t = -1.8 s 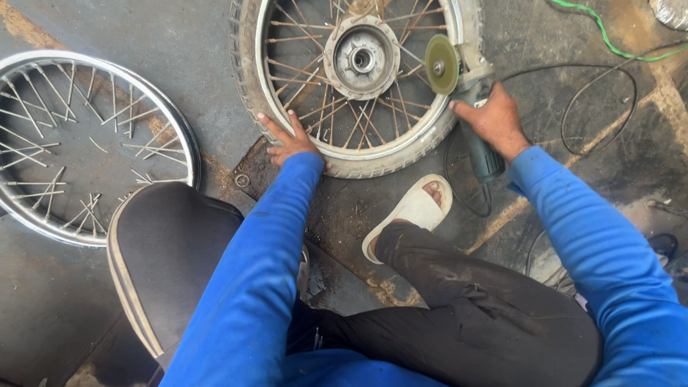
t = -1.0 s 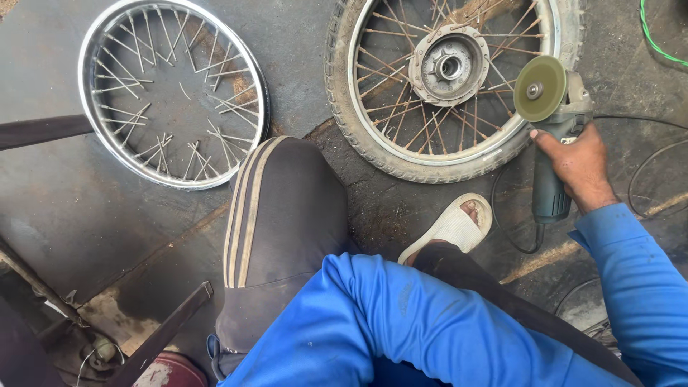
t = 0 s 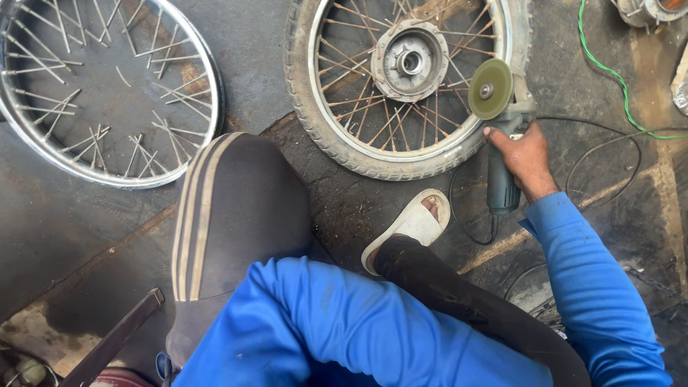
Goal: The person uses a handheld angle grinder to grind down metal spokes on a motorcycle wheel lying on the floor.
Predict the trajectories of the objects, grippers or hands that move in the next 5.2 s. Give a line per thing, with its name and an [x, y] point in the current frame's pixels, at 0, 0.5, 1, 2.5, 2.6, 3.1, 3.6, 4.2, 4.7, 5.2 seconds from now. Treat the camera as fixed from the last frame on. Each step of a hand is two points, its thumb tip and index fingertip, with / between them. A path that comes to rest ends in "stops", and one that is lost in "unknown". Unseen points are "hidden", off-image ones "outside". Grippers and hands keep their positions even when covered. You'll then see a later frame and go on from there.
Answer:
angle grinder with green disc: [505, 125] [496, 120] [495, 119] [498, 115] [497, 119] [494, 121] [498, 113] [508, 98] [507, 94] [506, 88]
left hand: [606, 276]/[601, 261] [357, 159]/[338, 147] [359, 169]/[341, 146] [368, 174]/[344, 151] stops
right hand: [487, 129]/[508, 121] [481, 126]/[508, 122] [478, 124]/[505, 119] [480, 121]/[503, 116] [479, 124]/[504, 118] [476, 126]/[499, 121] [479, 120]/[502, 115] [490, 107]/[523, 96] [491, 103]/[518, 91] [487, 97]/[517, 84]

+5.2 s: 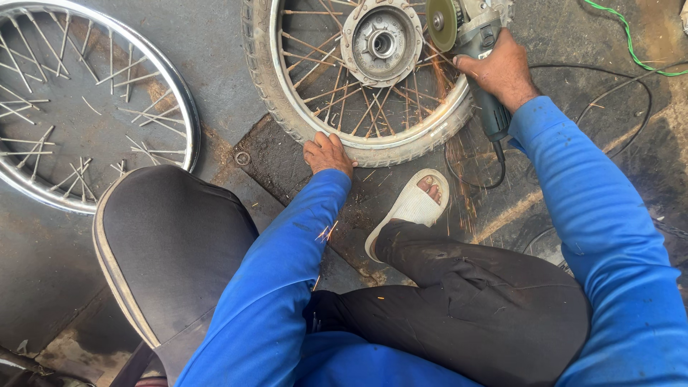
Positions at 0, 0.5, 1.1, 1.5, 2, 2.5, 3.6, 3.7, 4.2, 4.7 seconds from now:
angle grinder with green disc: [478, 49] [481, 45] [481, 45] [481, 46] [488, 55] [483, 45] [482, 37] [482, 34] [480, 30] [480, 28]
right hand: [460, 63]/[490, 42] [461, 62]/[493, 40] [462, 63]/[494, 39] [461, 63]/[494, 38] [468, 68]/[501, 47] [466, 61]/[496, 36] [465, 53]/[495, 29] [464, 50]/[493, 26] [462, 48]/[490, 24] [462, 43]/[492, 20]

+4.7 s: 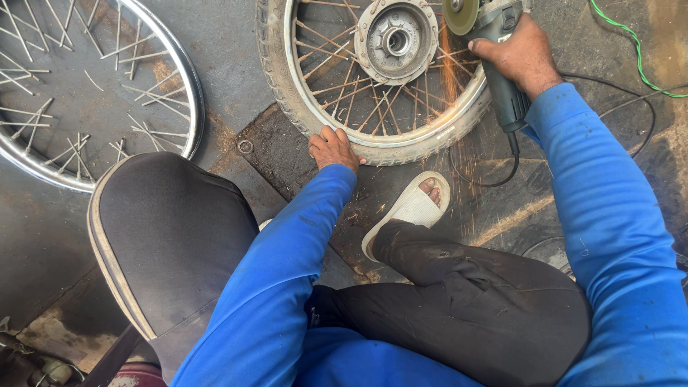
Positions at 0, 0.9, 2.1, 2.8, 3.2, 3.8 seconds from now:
angle grinder with green disc: [496, 34] [537, 62] [553, 228] [591, 263] [591, 252] [540, 152]
motorcycle wheel with tire and rusty spokes: [396, 42] [395, 41] [391, 27] [488, 63] outside [384, 19]
left hand: [364, 160]/[332, 141] [362, 160]/[334, 141] [361, 150]/[390, 132] [533, 146]/[580, 29] outside [291, 127]/[296, 59]
right hand: [476, 49]/[507, 27] [517, 71]/[539, 58] [554, 224]/[538, 213] [592, 260]/[575, 249] [590, 251]/[576, 238] [515, 155]/[555, 128]

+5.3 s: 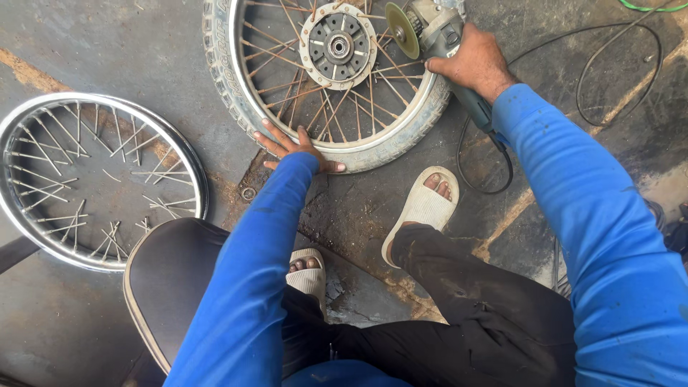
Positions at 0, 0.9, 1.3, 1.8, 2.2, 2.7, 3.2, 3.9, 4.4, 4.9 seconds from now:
right hand: [432, 69]/[462, 41] [431, 63]/[462, 31] [434, 65]/[465, 31] [435, 65]/[464, 30] [434, 63]/[463, 27] [434, 63]/[461, 24] [440, 58]/[468, 25] [429, 56]/[457, 27] stops

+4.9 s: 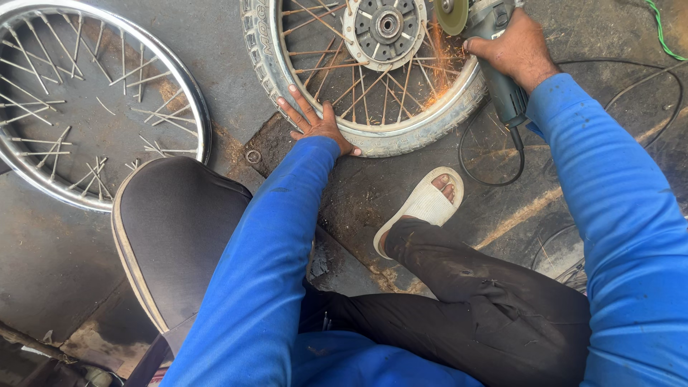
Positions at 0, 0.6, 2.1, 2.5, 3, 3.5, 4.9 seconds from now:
angle grinder with green disc: [491, 34] [492, 32] [479, 32] [500, 11] [490, 2] outside outside
left hand: [361, 150]/[327, 103] [361, 148]/[328, 104] [361, 149]/[326, 103] [361, 150]/[325, 103] [361, 151]/[327, 103] [358, 154]/[323, 106] [343, 127]/[334, 101]
right hand: [471, 47]/[501, 22] [470, 44]/[499, 22] [463, 48]/[496, 25] [480, 27]/outside [472, 21]/outside [475, 16]/outside [492, 20]/outside

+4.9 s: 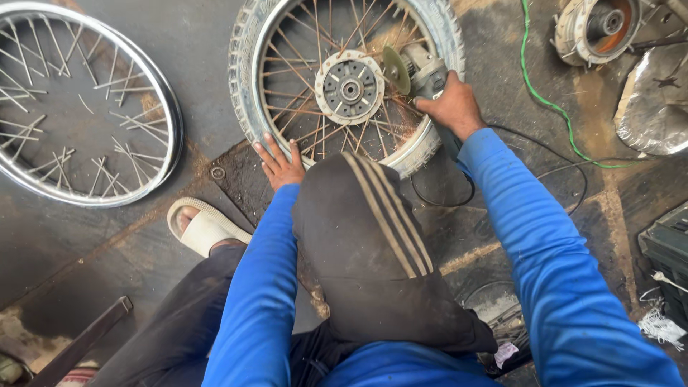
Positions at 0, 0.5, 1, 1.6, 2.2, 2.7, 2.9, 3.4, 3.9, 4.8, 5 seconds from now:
angle grinder with green disc: [432, 88] [433, 88] [430, 78] [432, 78] [436, 77] [425, 72] [424, 68] [423, 63] [421, 60] [420, 63] [418, 65]
left hand: [297, 159]/[292, 135] [328, 187]/[293, 135] stops
right hand: [419, 101]/[447, 78] [419, 104]/[449, 79] [416, 96]/[445, 71] [418, 95]/[445, 70] [421, 90]/[449, 71] [411, 90]/[437, 72] [410, 87]/[436, 68] [409, 82]/[434, 61] [408, 79]/[432, 58] [407, 81]/[432, 63] [406, 83]/[431, 65]

